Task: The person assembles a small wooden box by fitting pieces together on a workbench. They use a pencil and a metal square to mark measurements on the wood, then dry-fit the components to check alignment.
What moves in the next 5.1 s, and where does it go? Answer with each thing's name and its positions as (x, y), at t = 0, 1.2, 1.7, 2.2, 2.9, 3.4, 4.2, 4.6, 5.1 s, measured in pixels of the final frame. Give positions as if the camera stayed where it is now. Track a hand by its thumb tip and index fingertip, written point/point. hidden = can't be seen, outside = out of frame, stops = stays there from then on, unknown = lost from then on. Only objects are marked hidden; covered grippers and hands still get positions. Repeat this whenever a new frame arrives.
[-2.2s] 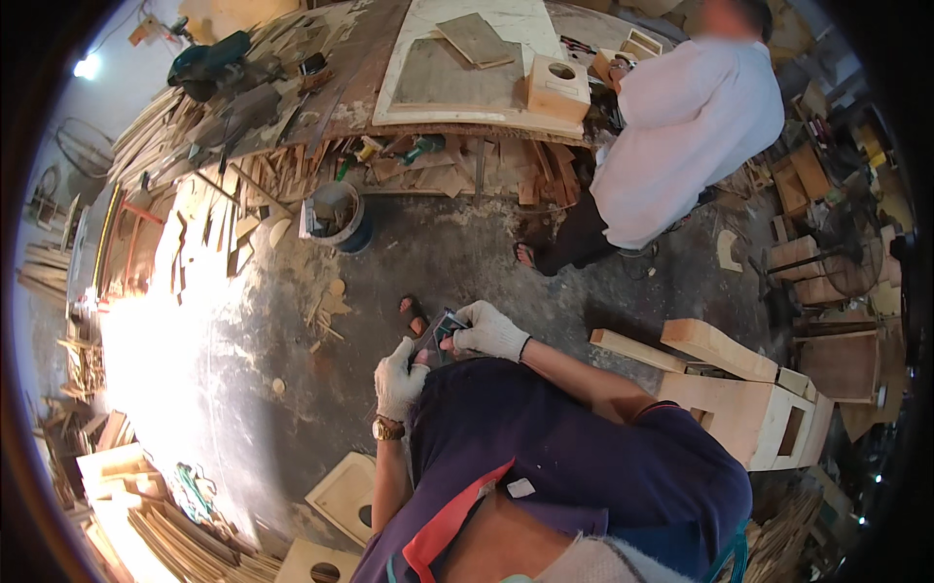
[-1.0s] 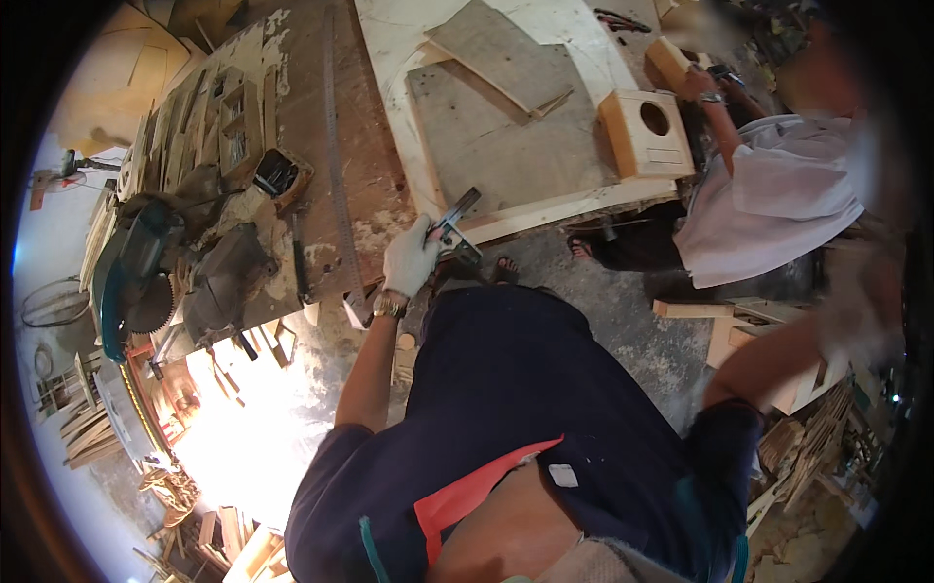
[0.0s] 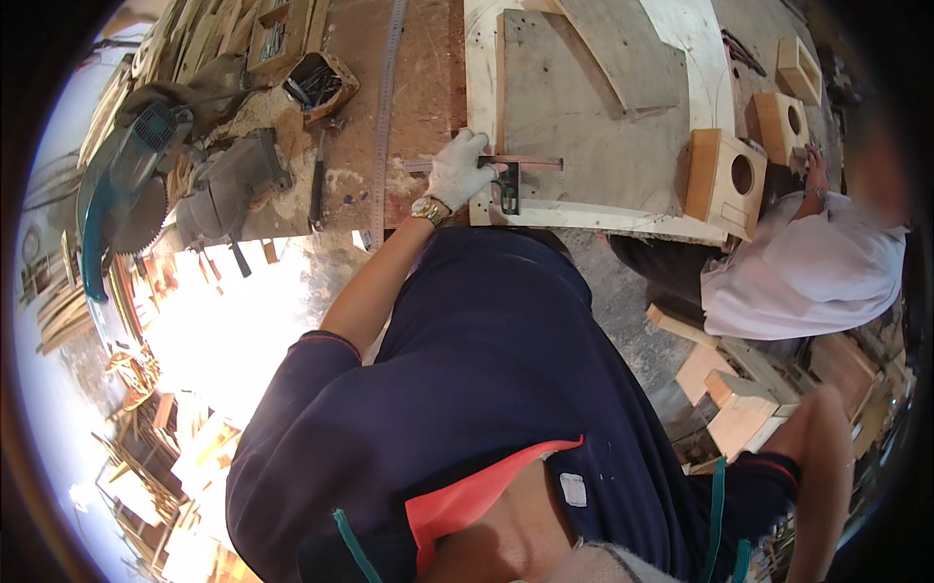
metal combination square: (508, 171) (518, 168) (504, 170) (506, 170) (490, 166) (495, 159) (512, 152) (520, 149) (519, 148)
blue and white marker pen: hidden (505, 173) (591, 169) (564, 153) (557, 156) (561, 150) (535, 162) (547, 159) (548, 159)
left hand: (503, 168)/(484, 151) (481, 133)/(495, 145) (490, 154)/(478, 144) (505, 162)/(480, 162) (493, 162)/(465, 162) (498, 153)/(476, 155) (496, 153)/(489, 151) stops
right hand: (673, 511)/outside (518, 189)/(513, 182) (579, 172)/(578, 177) (554, 157)/(562, 161) (540, 162)/(559, 172) (542, 156)/(561, 167) (504, 173)/(499, 183) (509, 169)/(503, 171) (506, 170)/(511, 176)

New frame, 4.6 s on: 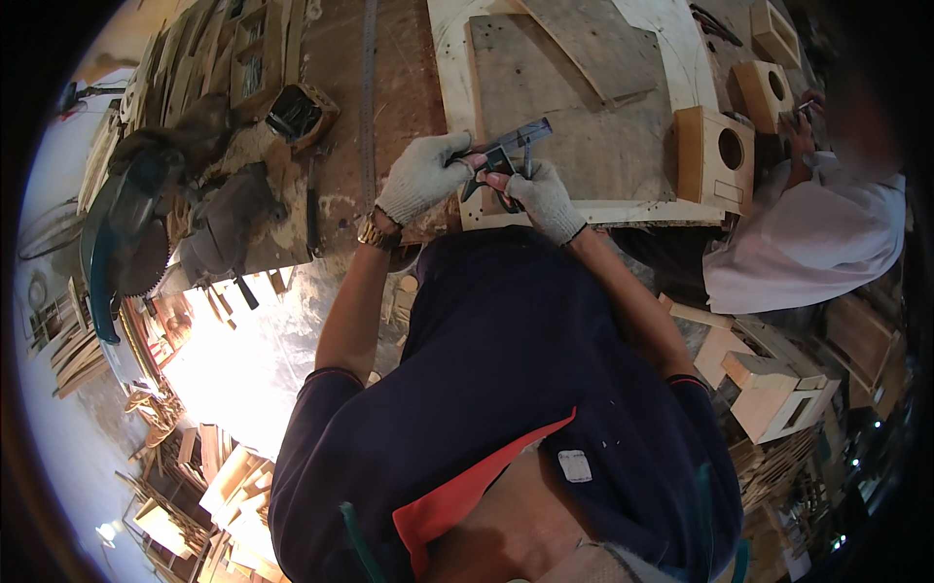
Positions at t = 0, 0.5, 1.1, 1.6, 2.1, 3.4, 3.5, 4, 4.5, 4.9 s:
metal combination square: (498, 154) (496, 154) (493, 156) (486, 153) (461, 79) (464, 38) (463, 38) (464, 45) (465, 53) (465, 57)
blue and white marker pen: (527, 160) (527, 160) (519, 162) (513, 159) (572, 112) (532, 41) (532, 41) (530, 48) (530, 56) (532, 61)
left hand: (476, 160)/(473, 151) (477, 158)/(471, 157) (469, 162)/(472, 152) (467, 157)/(468, 149) (454, 77)/(440, 78) (458, 35)/(446, 35) (459, 34)/(446, 36) (460, 42)/(447, 44) (460, 49)/(448, 51) (461, 53)/(449, 56)
right hand: (490, 176)/(486, 179) (488, 178)/(493, 183) (486, 174)/(496, 190) (479, 172)/(487, 190) (561, 127)/(562, 111) (519, 37)/(519, 32) (518, 37)/(520, 32) (518, 47)/(519, 44) (519, 54)/(519, 49) (519, 59)/(519, 51)

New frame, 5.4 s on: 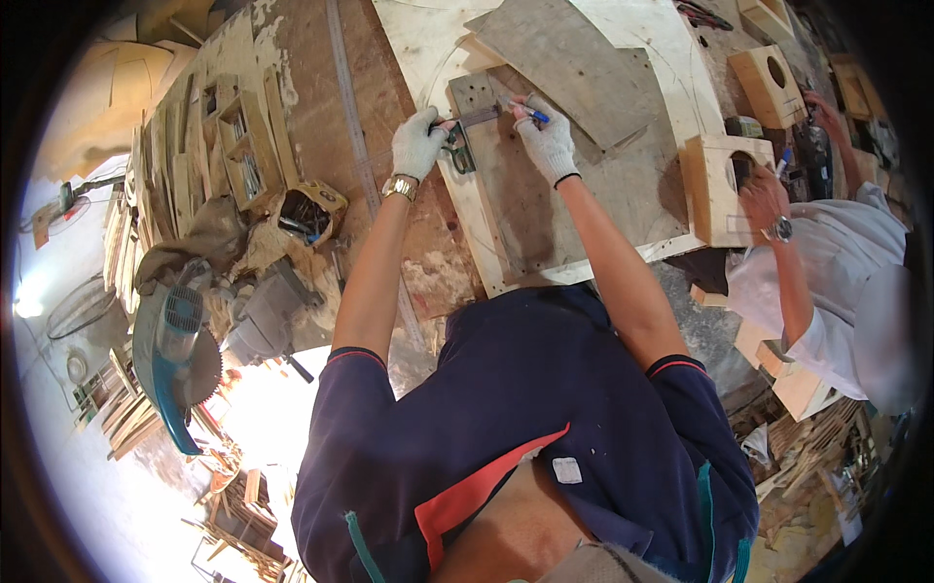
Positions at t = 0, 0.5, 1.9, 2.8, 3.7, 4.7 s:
metal combination square: (455, 131) (457, 128) (484, 197) (499, 254) (495, 262) (431, 120)
blue and white marker pen: (530, 112) (528, 114) (551, 188) (568, 254) (667, 225) (549, 253)
large gray plywood board: (569, 162) (569, 162) (569, 162) (569, 162) (569, 162) (545, 155)
left hand: (452, 124)/(437, 130) (450, 121)/(438, 124) (480, 189)/(467, 191) (500, 248)/(486, 248) (484, 262)/(477, 246) (428, 109)/(420, 106)
right hand: (516, 109)/(513, 102) (513, 114)/(513, 108) (537, 189)/(538, 177) (557, 257)/(557, 243) (650, 226)/(652, 222) (547, 262)/(555, 268)

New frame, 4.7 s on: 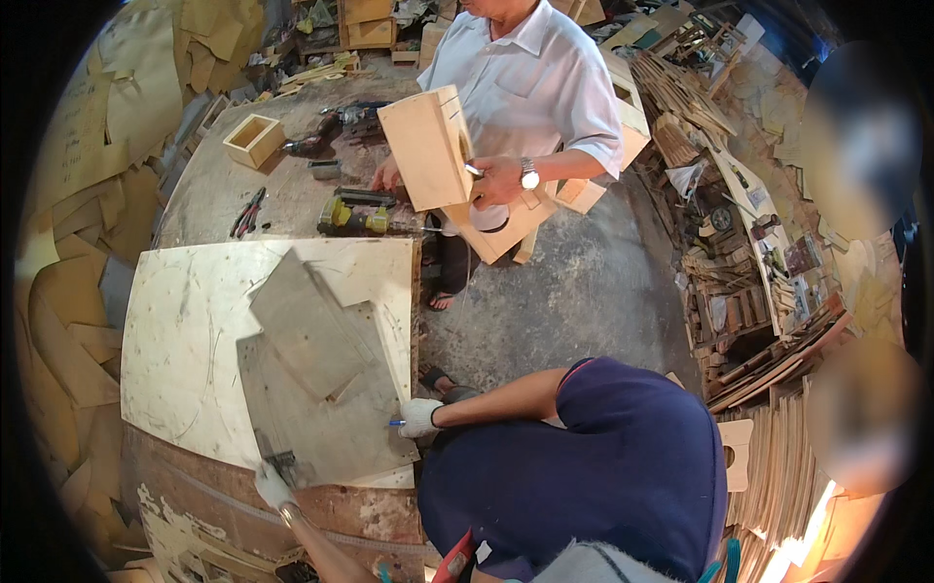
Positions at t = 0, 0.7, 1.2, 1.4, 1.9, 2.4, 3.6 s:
metal combination square: (274, 461) (357, 489) (389, 457) (368, 470) (295, 494) (330, 504) (330, 508)
blue and white marker pen: (397, 423) (311, 353) (360, 301) (368, 317) (358, 368) (293, 402) (292, 480)
large gray plywood board: (321, 396) (322, 400) (323, 395) (322, 404) (286, 431) (286, 439) (286, 439)
stack of small gray plywood panels: (308, 326) (296, 313) (265, 320) stops
left hand: (263, 459)/(262, 462) (352, 499)/(363, 496) (383, 466)/(384, 469) (363, 480)/(369, 477) (287, 502)/(290, 508) (333, 510)/(330, 521) (329, 514)/(337, 519)
right hand: (403, 427)/(415, 420) (308, 369)/(328, 372) (362, 315)/(365, 299) (372, 329)/(376, 312) (362, 381)/(372, 369) (289, 413)/(303, 415) (292, 485)/(295, 482)

